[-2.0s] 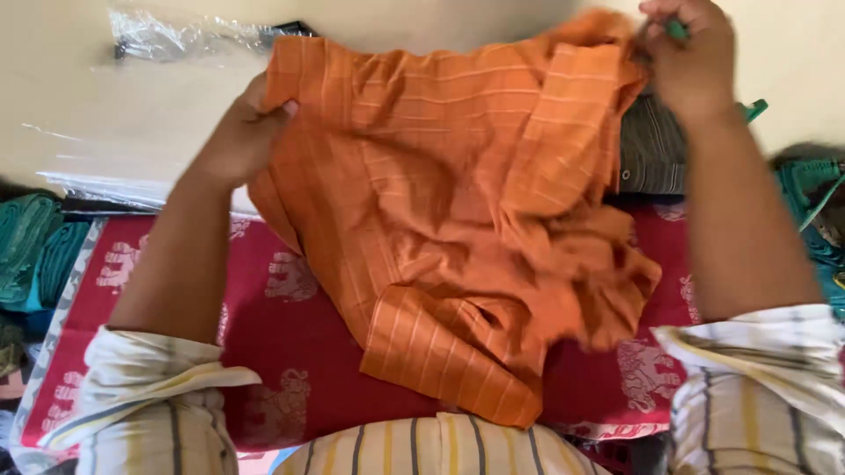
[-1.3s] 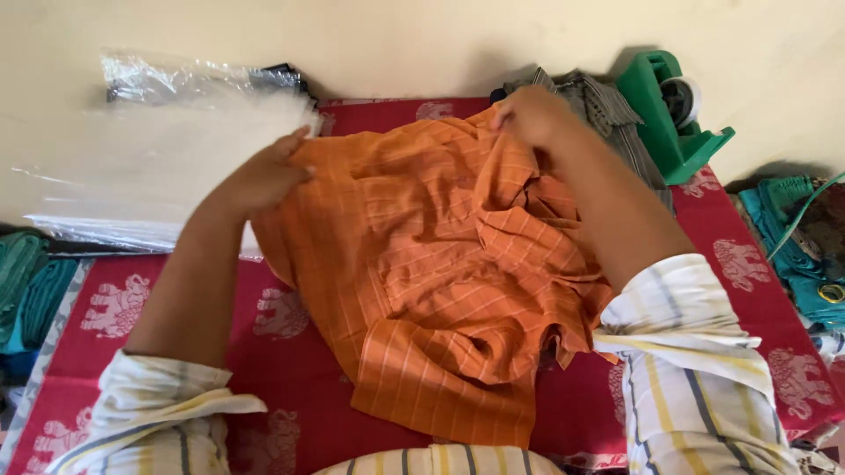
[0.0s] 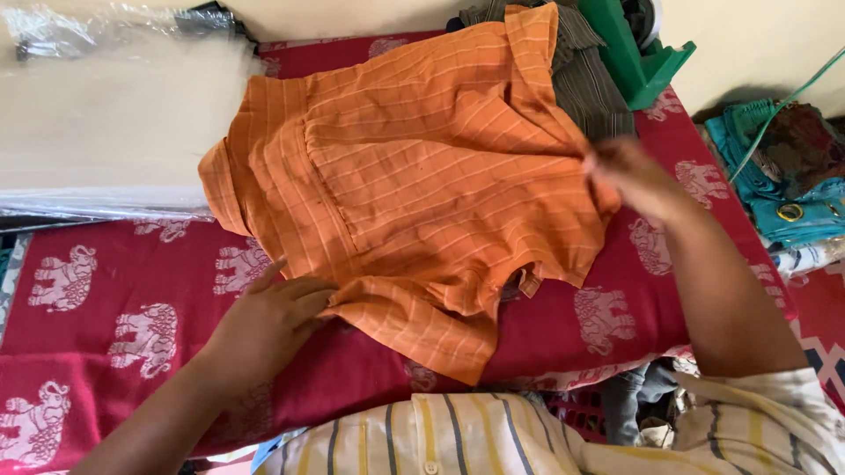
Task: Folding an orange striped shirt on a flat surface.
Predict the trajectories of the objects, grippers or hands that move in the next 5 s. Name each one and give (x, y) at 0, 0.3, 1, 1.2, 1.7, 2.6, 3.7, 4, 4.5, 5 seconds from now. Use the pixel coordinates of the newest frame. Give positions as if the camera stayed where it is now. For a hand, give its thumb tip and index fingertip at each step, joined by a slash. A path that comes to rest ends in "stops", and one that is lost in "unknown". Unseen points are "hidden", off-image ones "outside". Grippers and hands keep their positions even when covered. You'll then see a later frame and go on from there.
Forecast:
orange striped shirt: (416, 191) (419, 169) (400, 168) (404, 160) (408, 234) (425, 233) (410, 231) (412, 225) (399, 228) (405, 220)
left hand: (323, 322)/(337, 295) (194, 272)/(213, 264) (70, 233)/(96, 230) (50, 241)/(59, 239) (76, 216)/(102, 201) (265, 99)/(248, 87) (169, 121)/(146, 129) (166, 146)/(156, 156) (135, 156)/(99, 126) (260, 281)/(262, 246)
right hand: (590, 161)/(601, 185) (610, 175)/(585, 148) (601, 193)/(594, 173) (679, 183)/(673, 111) (631, 177)/(624, 164) (542, 46)/(538, 43) (536, 38)/(575, 52) (570, 32)/(578, 24) (570, 88)/(602, 52) (604, 126)/(646, 77)

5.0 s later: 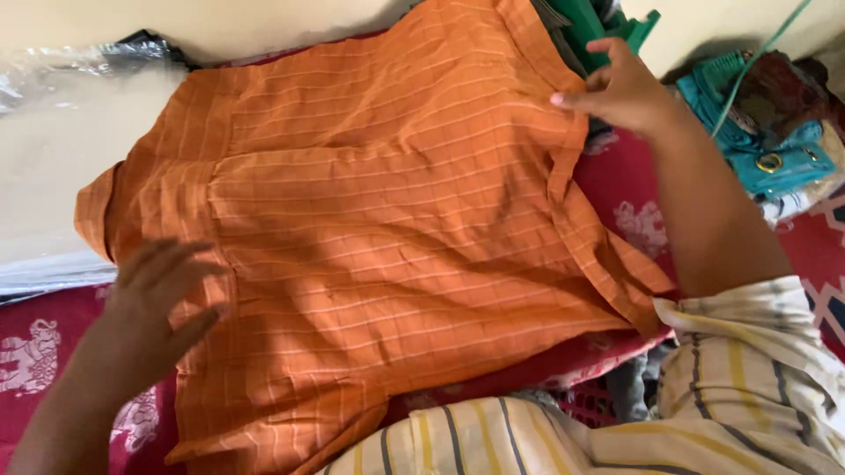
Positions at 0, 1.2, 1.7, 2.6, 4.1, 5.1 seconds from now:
orange striped shirt: (376, 224) (373, 216) (373, 216) (367, 207) (348, 200) (349, 203)
left hand: (223, 314)/(219, 277) (124, 398)/(140, 384) (110, 433)/(143, 391) (435, 322)/(445, 308) (567, 167)/(564, 159) (562, 171)/(561, 163)
right hand: (560, 102)/(594, 47) (656, 184)/(647, 180) (690, 249)/(661, 230) (578, 180)/(590, 168) (559, 150)/(548, 141) (577, 146)/(568, 136)

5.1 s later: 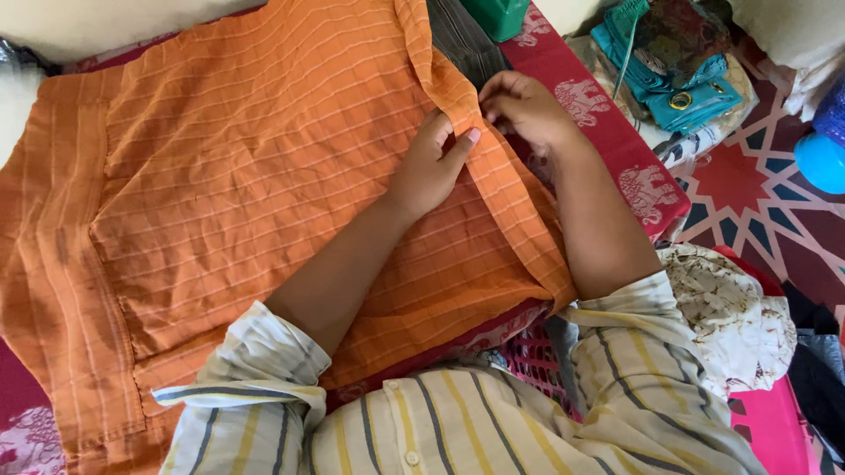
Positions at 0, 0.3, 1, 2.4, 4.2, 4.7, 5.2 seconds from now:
orange striped shirt: (271, 198) (271, 198) (280, 197) (293, 209) (320, 189) (315, 203) (334, 216)
left hand: (472, 136)/(472, 128) (478, 130)/(479, 113) (474, 185)/(485, 153) (497, 219)/(512, 200) outside/(150, 463) (16, 280)/(20, 257) (54, 139)/(27, 129)
right hand: (491, 108)/(480, 100) (467, 144)/(450, 108) (498, 89)/(508, 59) (566, 123)/(575, 92) (613, 270)/(636, 264) (525, 146)/(531, 124) (439, 9)/outside

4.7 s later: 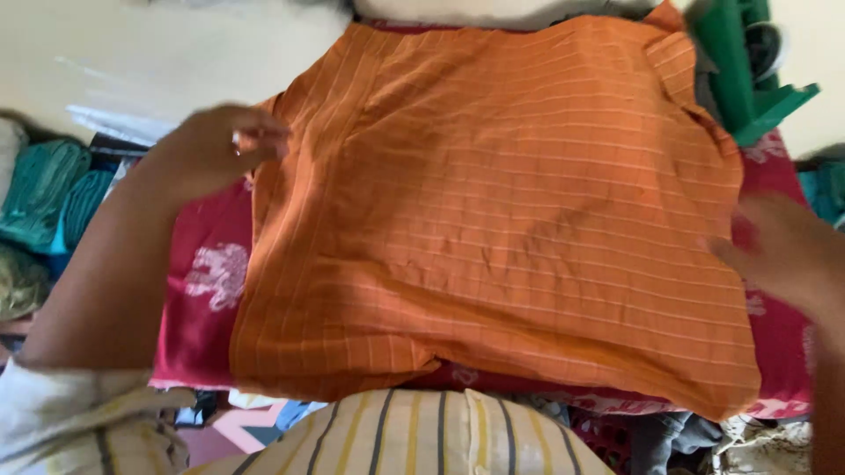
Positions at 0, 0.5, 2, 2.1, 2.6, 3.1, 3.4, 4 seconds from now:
orange striped shirt: (495, 205) (486, 221) (471, 183) (467, 188) (471, 192) (459, 196) stops
left hand: (275, 152)/(281, 137) (326, 63)/(312, 48) outside outside outside (279, 1)/outside (275, 25)/outside (306, 73)/(305, 31)
right hand: (713, 252)/(730, 233) (691, 88)/(735, 52) outside outside (684, 18)/(723, 22) (695, 48)/(702, 48) (739, 40)/(745, 37) (718, 71)/(709, 74)

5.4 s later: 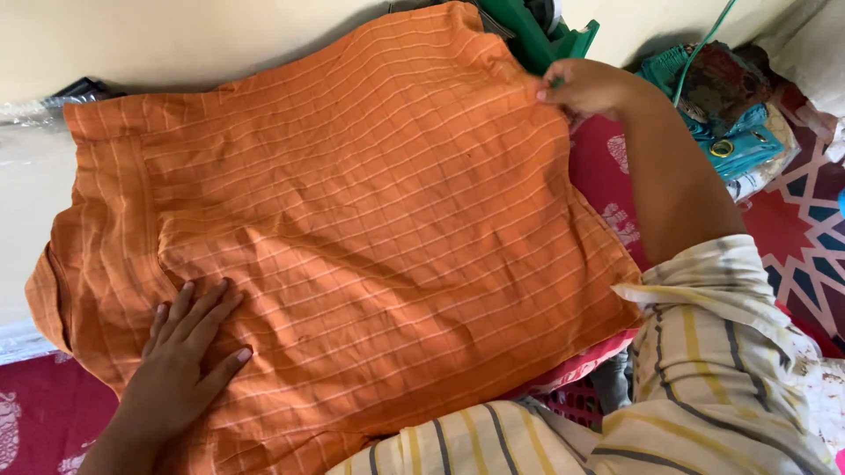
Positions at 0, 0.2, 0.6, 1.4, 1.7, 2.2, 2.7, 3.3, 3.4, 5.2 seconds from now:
orange striped shirt: (350, 244) (347, 248) (343, 246) (337, 245) (343, 270) (343, 270) (335, 279) (336, 272) (336, 273) (364, 247)
left hand: (248, 357)/(237, 294) (249, 356)/(238, 293) (255, 354)/(242, 292) (258, 351)/(245, 292) (249, 351)/(236, 289) (186, 387)/(175, 335) (123, 402)/(97, 410) (119, 406)/(103, 423) (115, 406)/(101, 423) outside
right hand: (543, 97)/(545, 103) (535, 58)/(548, 60) (467, 15)/(495, 39) (444, 54)/(458, 15) (476, 112)/(493, 76) (537, 194)/(553, 136) (562, 196)/(578, 196) (563, 203)/(577, 206) (568, 198)/(581, 201) unknown

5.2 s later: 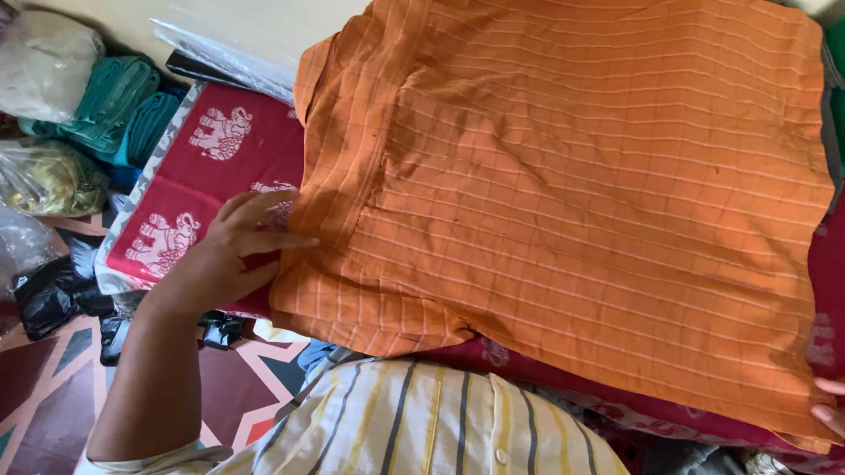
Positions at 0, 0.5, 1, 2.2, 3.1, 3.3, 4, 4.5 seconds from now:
orange striped shirt: (548, 178) (549, 174) (576, 99) (571, 103) (575, 86) (570, 87) (565, 106) (556, 115)
left hand: (278, 264)/(311, 243) (271, 239)/(319, 239) (312, 73)/(333, 65) (336, 119)/(348, 91) (318, 181)/(319, 137) (306, 179)/(316, 128) (267, 146)/(283, 124) (307, 129)/(311, 132)

